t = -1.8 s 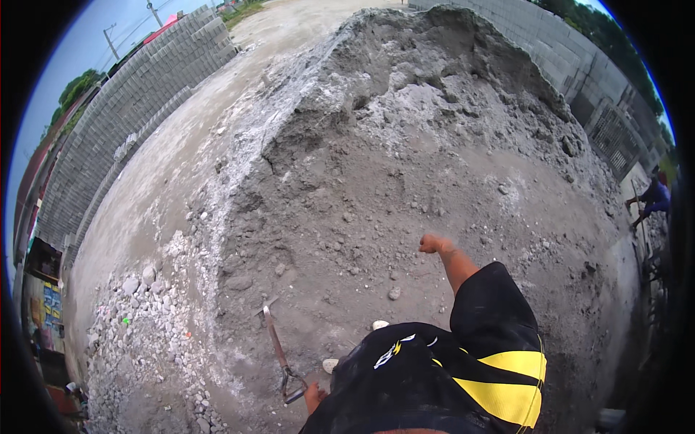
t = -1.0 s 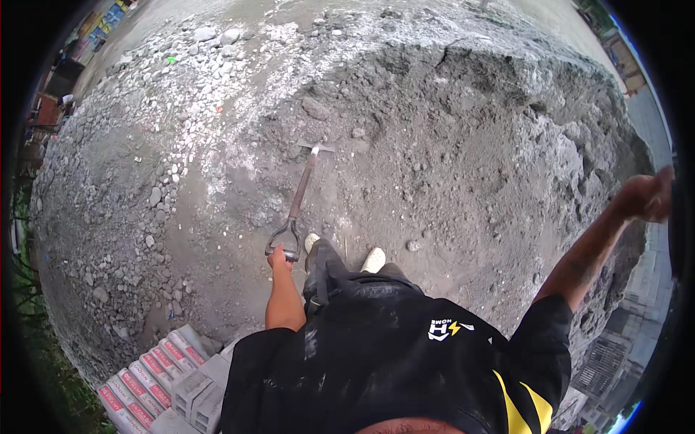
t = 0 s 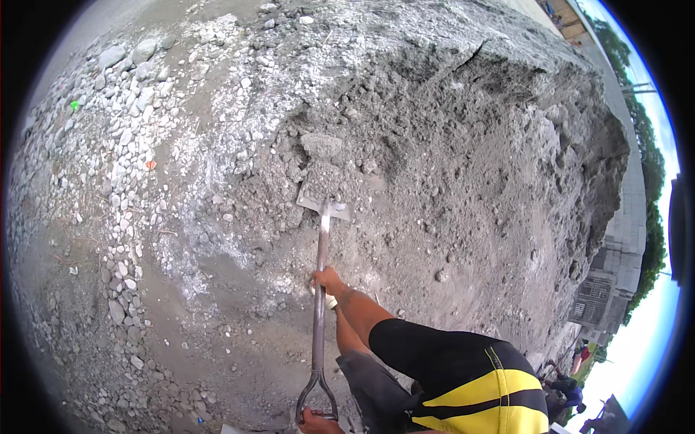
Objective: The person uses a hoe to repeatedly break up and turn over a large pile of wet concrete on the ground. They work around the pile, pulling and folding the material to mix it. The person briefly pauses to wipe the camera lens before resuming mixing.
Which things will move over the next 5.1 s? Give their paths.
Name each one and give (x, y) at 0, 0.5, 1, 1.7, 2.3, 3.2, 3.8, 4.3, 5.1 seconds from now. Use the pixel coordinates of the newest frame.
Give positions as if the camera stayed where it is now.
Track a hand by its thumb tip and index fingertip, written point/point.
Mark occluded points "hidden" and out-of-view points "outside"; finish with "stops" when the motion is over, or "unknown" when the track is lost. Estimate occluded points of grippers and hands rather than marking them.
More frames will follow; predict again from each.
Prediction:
metal shovel with D-handle: (321, 284) (370, 313) (492, 404) (468, 409) (460, 389) (473, 394) (473, 391) (448, 348) (508, 363)
left hand: (300, 408)/(302, 408) (277, 430)/(275, 430) (476, 433)/(481, 430) unknown
right hand: (311, 272)/(314, 275) (358, 303)/(356, 303) (498, 380)/(496, 384) (480, 420)/(476, 423) (469, 402)/(467, 405) (483, 403)/(480, 404) (486, 396)/(483, 396) (472, 378)/(470, 377) (493, 331)/(492, 331)

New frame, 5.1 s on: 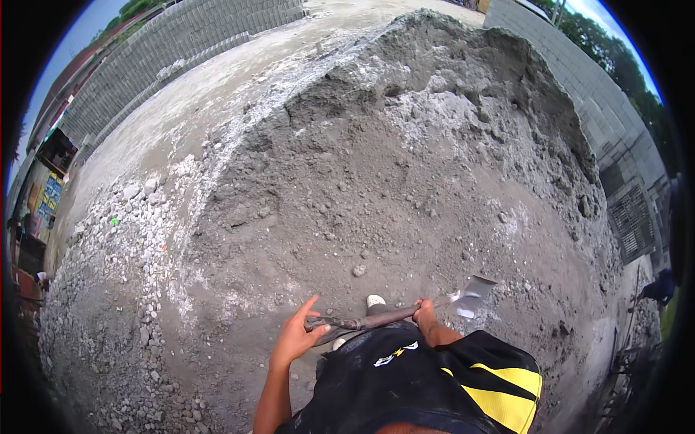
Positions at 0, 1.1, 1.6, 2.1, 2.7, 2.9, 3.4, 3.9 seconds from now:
metal shovel with D-handle: (402, 314) (239, 159) (237, 132) (241, 144) (256, 153) (261, 162) (283, 186) (256, 164)
left hand: (328, 330)/(315, 298) (224, 188)/(224, 189) (225, 150)/(228, 153) (238, 158)/(236, 160) (257, 180)/(251, 181) (265, 197)/(259, 197) (294, 227)/(294, 226) (254, 187)/(254, 189)
right hand: (423, 299)/(421, 299) (236, 177)/(245, 177) (224, 143)/(230, 149) (235, 156)/(241, 158) (256, 175)/(259, 178) (265, 192)/(268, 195) (298, 226)/(296, 219) (380, 235)/(383, 235)

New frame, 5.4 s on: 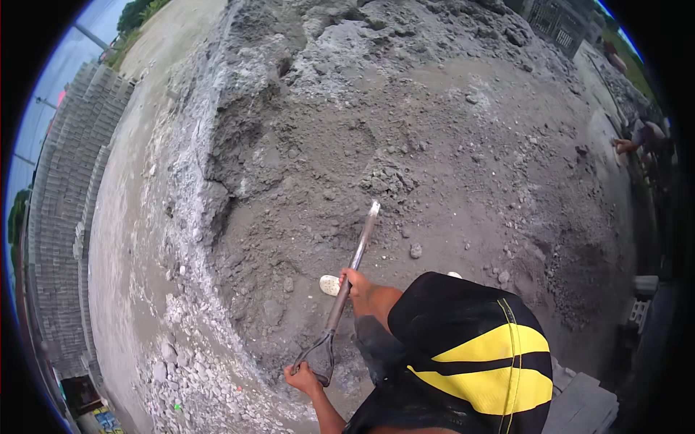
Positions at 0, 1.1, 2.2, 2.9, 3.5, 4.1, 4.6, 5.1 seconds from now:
metal shovel with D-handle: (354, 266) (449, 296) (214, 290) (289, 293) (295, 297) (281, 323) (293, 325) (460, 216)
left hand: (305, 363)/(297, 364) (456, 343)/(442, 334) (213, 336)/(218, 341) (335, 324)/(336, 323) (332, 322)/(332, 324) (320, 392)/(318, 396) (320, 415)/(317, 419) (385, 278)/(378, 273)
right hand: (340, 270)/(341, 273) (427, 280)/(424, 285) (223, 299)/(229, 299) (394, 271)/(397, 264) (490, 239)/(493, 237) (287, 301)/(299, 292) (290, 324)/(292, 324) (451, 200)/(452, 203)

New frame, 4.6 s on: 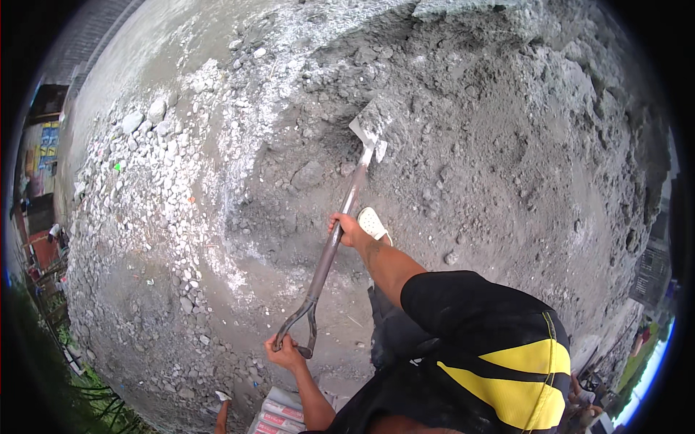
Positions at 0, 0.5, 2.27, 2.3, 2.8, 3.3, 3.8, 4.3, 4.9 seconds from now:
metal shovel with D-handle: (340, 226) (529, 302) (425, 198) (412, 204) (383, 206) (390, 208) (390, 255) (402, 315) (515, 421)
left hand: (286, 333)/(279, 335) (488, 303)/(491, 297) (387, 248)/(382, 247) (375, 243)/(370, 241) (347, 267)/(354, 273) (353, 296)/(361, 302) (324, 343)/(330, 348) (293, 356)/(294, 364) outside/(527, 427)
right hand: (330, 215)/(333, 218) (527, 278)/(526, 281) (402, 255)/(400, 241) (392, 247)/(390, 234) (400, 194)/(408, 192) (384, 198)/(386, 200) (385, 238)/(385, 240) (397, 300)/(399, 298) (517, 409)/(516, 405)

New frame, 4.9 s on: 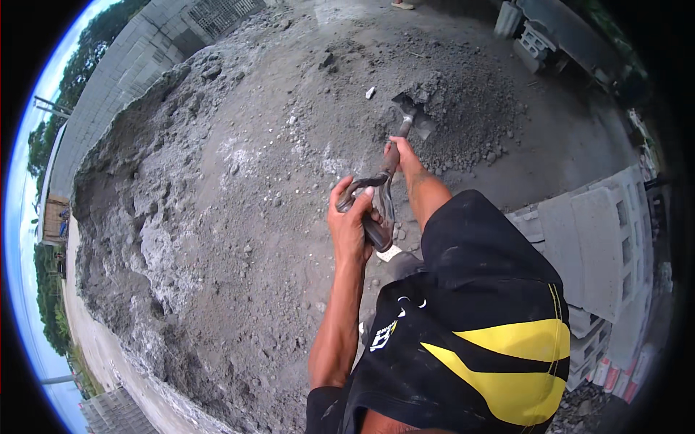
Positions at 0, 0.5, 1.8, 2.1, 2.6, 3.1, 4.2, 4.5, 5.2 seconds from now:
metal shovel with D-handle: (391, 161) (335, 289) (287, 399) (312, 391) (315, 382) (322, 390) (366, 178) (348, 306) (263, 399)
left hand: (369, 192)/(354, 180) (305, 366)/(301, 360) (315, 413)/(317, 412) (355, 396)/(357, 394) (363, 396)/(365, 398) (384, 421)/(386, 422) (362, 208)/(348, 215) (363, 371)/(365, 373) (278, 401)/(280, 400)
right hand: (393, 134)/(390, 143) (333, 284)/(336, 287) (304, 393)/(310, 386) (313, 378)/(310, 369) (320, 380)/(321, 379) (319, 385)/(321, 384) (364, 167)/(364, 173) (354, 305)/(357, 305) (279, 399)/(282, 391)

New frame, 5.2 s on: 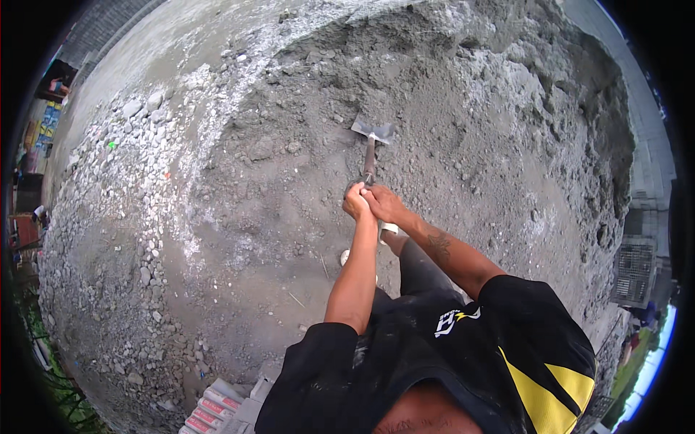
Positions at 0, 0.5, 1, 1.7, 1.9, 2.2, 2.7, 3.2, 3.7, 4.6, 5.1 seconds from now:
metal shovel with D-handle: (369, 163) (373, 128) (360, 154) (354, 178) (350, 198) (355, 235) (457, 319) (484, 343) (372, 283) (365, 167) (363, 190)
left hand: (358, 183)/(359, 187) (343, 144)/(345, 147) (319, 204)/(318, 207) (304, 238)/(301, 239) (289, 260)/(286, 262) (268, 280)/(265, 280) (417, 286)/(417, 283) (497, 361)/(497, 353) (351, 368)/(349, 372) (354, 202)/(352, 206) (361, 260)/(361, 263)
right hand: (364, 192)/(365, 192) (346, 152)/(349, 156) (365, 154)/(372, 163) (351, 173)/(352, 175) (348, 191)/(348, 192) (350, 227)/(348, 229) (459, 307)/(457, 307) (475, 325)/(472, 323) (358, 278)/(359, 279) (365, 208)/(367, 217) (356, 191)/(366, 194)

